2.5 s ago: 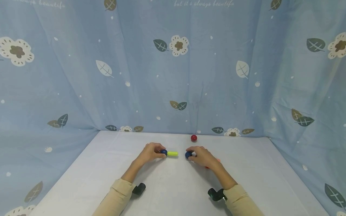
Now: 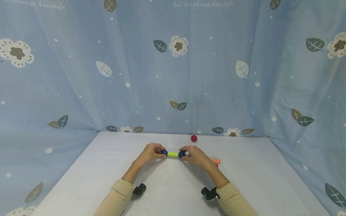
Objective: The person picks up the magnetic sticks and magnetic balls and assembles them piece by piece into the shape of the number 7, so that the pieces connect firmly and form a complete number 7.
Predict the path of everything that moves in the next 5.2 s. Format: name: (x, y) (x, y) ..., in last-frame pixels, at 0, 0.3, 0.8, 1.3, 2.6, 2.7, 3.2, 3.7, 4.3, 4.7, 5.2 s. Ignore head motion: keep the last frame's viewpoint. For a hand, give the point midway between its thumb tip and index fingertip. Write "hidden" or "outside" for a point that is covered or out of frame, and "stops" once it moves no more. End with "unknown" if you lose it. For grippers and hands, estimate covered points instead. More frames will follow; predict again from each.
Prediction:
long peach magnetic stick: (216, 161) (216, 161) (216, 161) (216, 161) (216, 161) (216, 161) (216, 161) (209, 161) stops
right hand: (179, 156) (179, 156) (179, 156) (181, 156) (202, 159) (203, 159) (207, 161) stops

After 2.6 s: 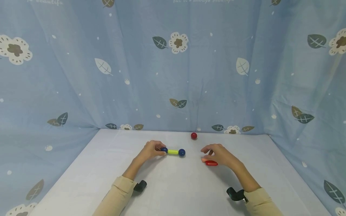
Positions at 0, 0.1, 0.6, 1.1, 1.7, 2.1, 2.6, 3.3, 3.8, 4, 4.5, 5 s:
right hand: (201, 156) (203, 157) (207, 159) (208, 160) (208, 160) (208, 159) (208, 160) (207, 159) (206, 156) (206, 155) (204, 156) (201, 156)

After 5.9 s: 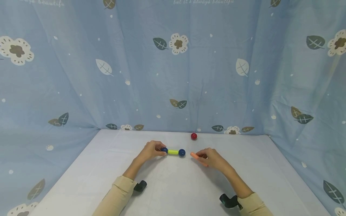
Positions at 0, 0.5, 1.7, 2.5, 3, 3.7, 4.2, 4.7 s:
long peach magnetic stick: (199, 159) (197, 161) (194, 165) (192, 166) (190, 167) (189, 167) (188, 166) (186, 166)
right hand: (196, 159) (194, 161) (191, 165) (190, 166) (188, 166) (187, 166) (185, 165) (184, 165)

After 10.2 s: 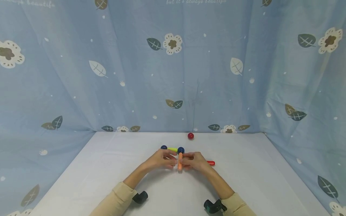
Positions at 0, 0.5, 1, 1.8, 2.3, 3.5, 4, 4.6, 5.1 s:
right hand: (180, 159) (181, 159) (182, 159) (182, 160) (190, 156) (207, 160) (207, 163) stops

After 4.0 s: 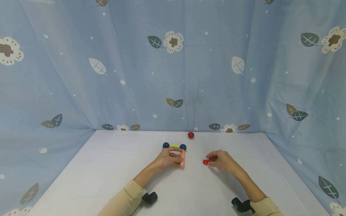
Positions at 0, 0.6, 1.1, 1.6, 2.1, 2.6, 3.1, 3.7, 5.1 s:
red magnetic stick: (208, 163) (208, 164) (208, 165) (206, 165) (203, 166) (200, 167) (196, 168) (194, 170) (188, 173)
right hand: (207, 163) (206, 164) (205, 165) (203, 165) (200, 166) (196, 166) (193, 167) (191, 169) (185, 172)

